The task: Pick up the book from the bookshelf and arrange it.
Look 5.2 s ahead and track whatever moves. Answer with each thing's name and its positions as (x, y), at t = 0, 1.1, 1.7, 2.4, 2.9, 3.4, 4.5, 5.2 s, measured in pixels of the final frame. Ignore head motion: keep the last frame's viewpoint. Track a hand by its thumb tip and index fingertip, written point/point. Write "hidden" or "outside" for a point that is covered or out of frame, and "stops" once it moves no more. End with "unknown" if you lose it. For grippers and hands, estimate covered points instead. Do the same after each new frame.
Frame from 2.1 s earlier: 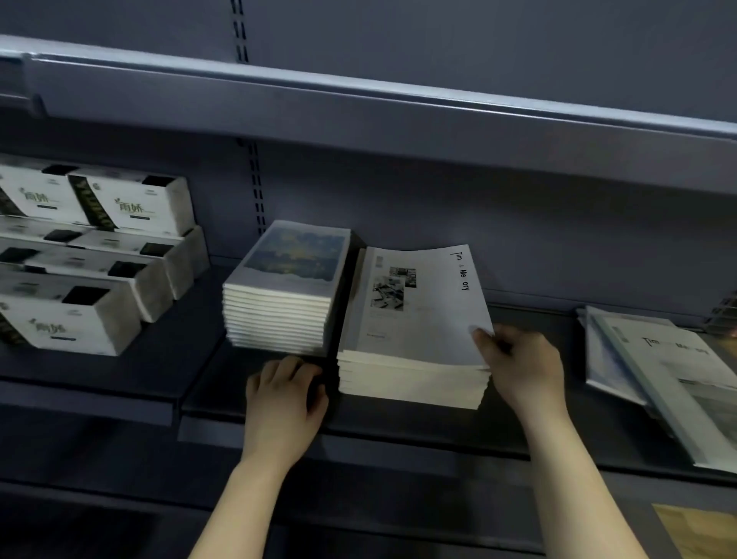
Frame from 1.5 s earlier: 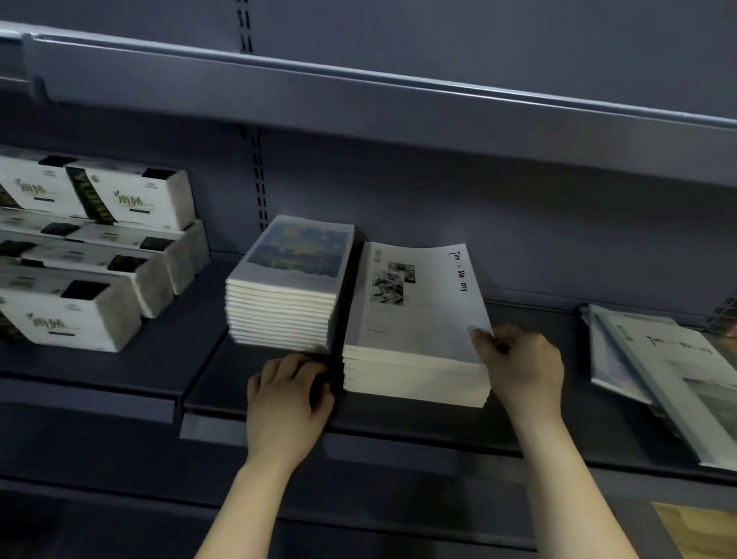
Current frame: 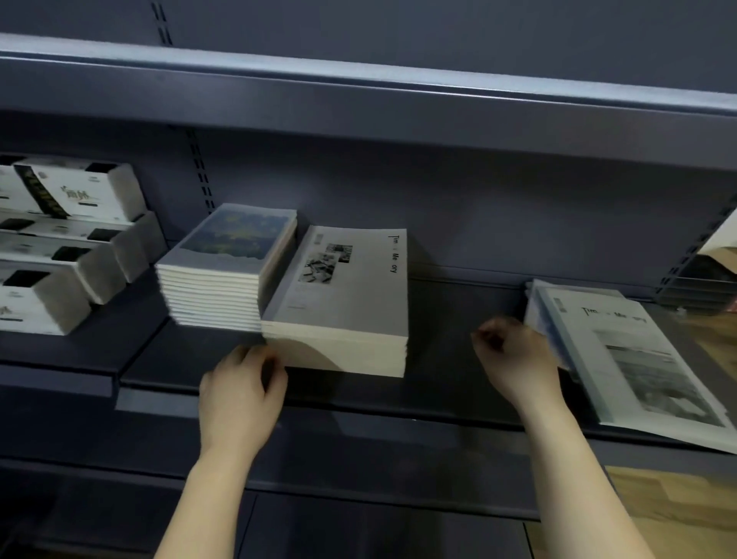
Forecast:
white Time & Memory notebook with beach photo: (628, 361) (624, 358) (634, 362) (623, 347) (528, 303) (406, 279) (348, 279) (345, 276)
left hand: (274, 372)/(275, 368) (531, 400)/(525, 398) (543, 403)/(529, 398) (521, 414)/(512, 404) (432, 411)/(434, 401) (348, 401)/(349, 392) (322, 393)/(315, 387) (324, 395)/(317, 386)
right hand: (476, 331)/(475, 334) (682, 402)/(717, 420) (699, 397)/(722, 416) (717, 381)/(708, 376) (614, 336)/(606, 334) (477, 303)/(476, 305) (395, 297)/(400, 315) (395, 298)/(410, 317)

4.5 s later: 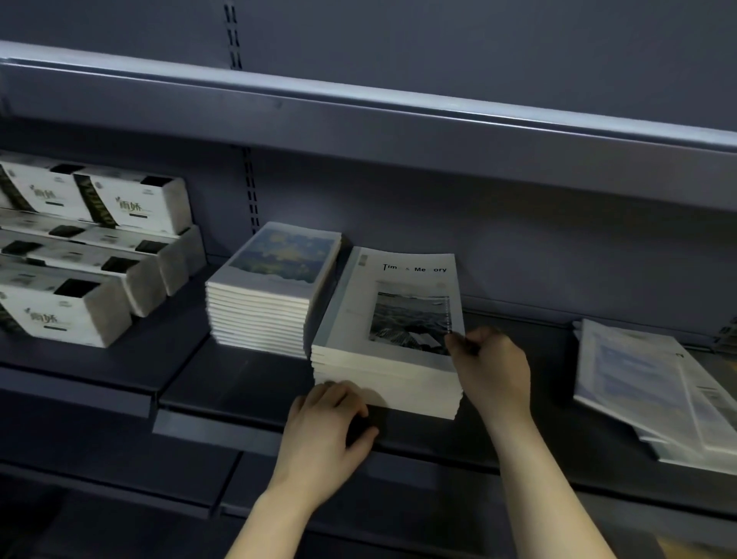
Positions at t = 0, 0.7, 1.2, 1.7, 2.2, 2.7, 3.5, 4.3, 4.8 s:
white Time & Memory notebook with beach photo: (396, 308) (396, 308) (356, 300) stops
small blue Want to do notebook: (634, 382) (634, 382) (634, 382) (638, 379) (638, 380) (653, 373) (428, 308) (283, 254) (284, 256)
left hand: (372, 432)/(362, 424) (372, 434)/(364, 423) (447, 452)/(448, 439) (566, 449)/(560, 438) (585, 448)/(577, 436) (601, 415)/(587, 394) (388, 335)/(403, 338) (244, 376)/(241, 376) (246, 376)/(243, 374)
right hand: (451, 333)/(455, 351) (451, 333)/(466, 355) (524, 359)/(520, 371) (670, 400)/(678, 405) (667, 412)/(697, 403) (712, 407)/(706, 401) (484, 353)/(471, 332) (303, 262)/(305, 271) (300, 268)/(310, 292)

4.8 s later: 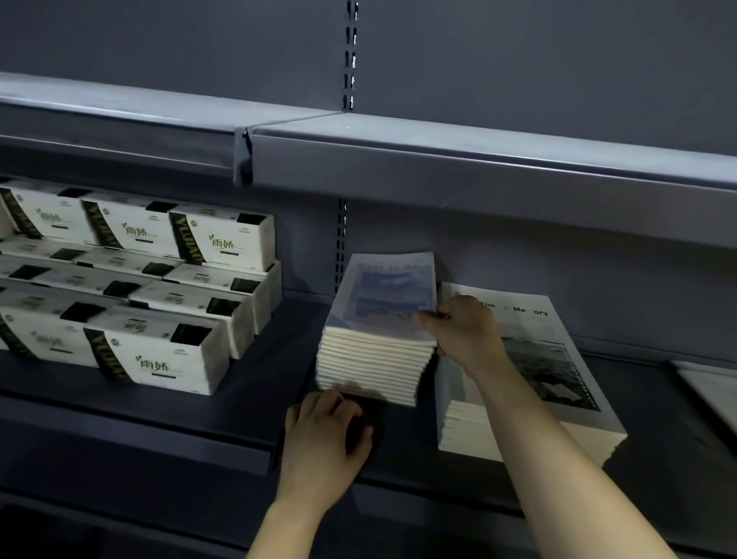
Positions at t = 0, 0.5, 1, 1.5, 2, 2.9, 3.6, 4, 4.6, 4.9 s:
small blue Want to do notebook: (386, 296) (384, 295) (382, 295) (363, 288) stops
small blue Fine Day notebook: (714, 390) (714, 390) (714, 390) (714, 390) (714, 390) outside outside outside outside outside
left hand: (366, 430)/(356, 425) (367, 430)/(356, 423) (367, 429)/(359, 425) (466, 415)/(455, 397) (713, 478)/(674, 448) outside outside outside outside outside
right hand: (418, 312)/(430, 338) (417, 309)/(436, 335) (416, 311)/(437, 328) (524, 338)/(529, 343) outside/(735, 428) outside outside outside outside outside

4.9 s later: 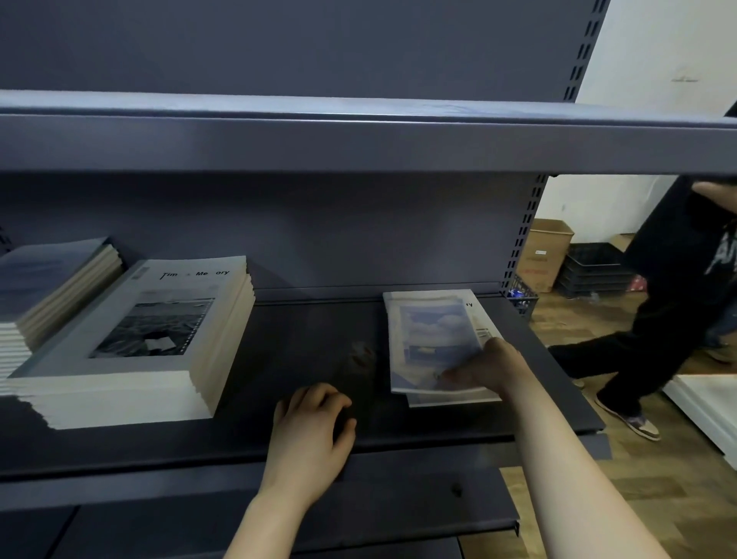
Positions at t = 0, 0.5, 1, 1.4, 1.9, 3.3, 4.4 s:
small blue Fine Day notebook: (435, 342) (432, 342) (332, 304) (196, 288) (93, 292) (55, 281) (40, 274)
left hand: (355, 415)/(354, 396) (340, 420)/(337, 404) (241, 452)/(245, 441) (96, 469)/(103, 458) outside/(7, 446) outside (134, 464)/(144, 458)
right hand: (440, 378)/(473, 355) (462, 348)/(464, 352) (360, 303)/(354, 308) (189, 282)/(187, 286) (57, 276)/(66, 289) (8, 285)/(55, 269) (199, 315)/(206, 316)

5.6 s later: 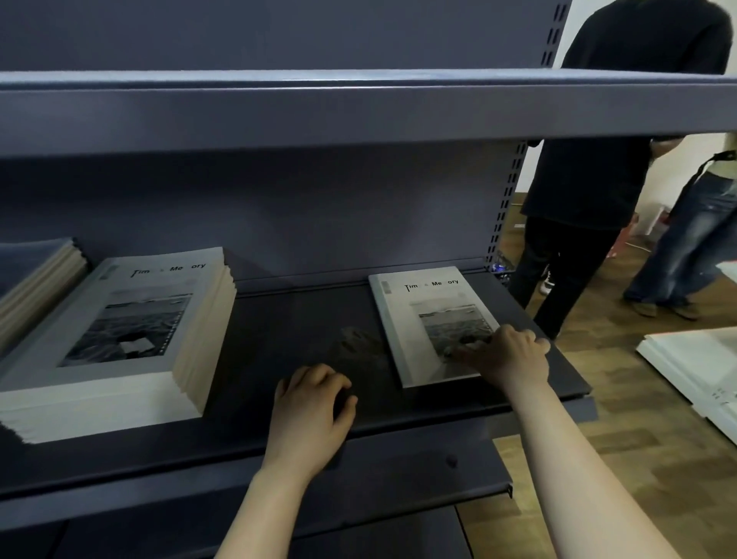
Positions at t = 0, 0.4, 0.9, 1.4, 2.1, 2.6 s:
white Time & Memory notebook with beach photo: (436, 324) (439, 326) (387, 316) (274, 290) (176, 302) (174, 304)
left hand: (355, 396)/(350, 390) (354, 394)/(352, 383) (330, 350)/(318, 333) (183, 351)/(177, 319) outside outside/(3, 454)
right hand: (449, 350)/(504, 338) (457, 354)/(501, 342) (443, 325)/(440, 332) (316, 324)/(306, 322) (162, 315)/(154, 312) (156, 321)/(152, 340)

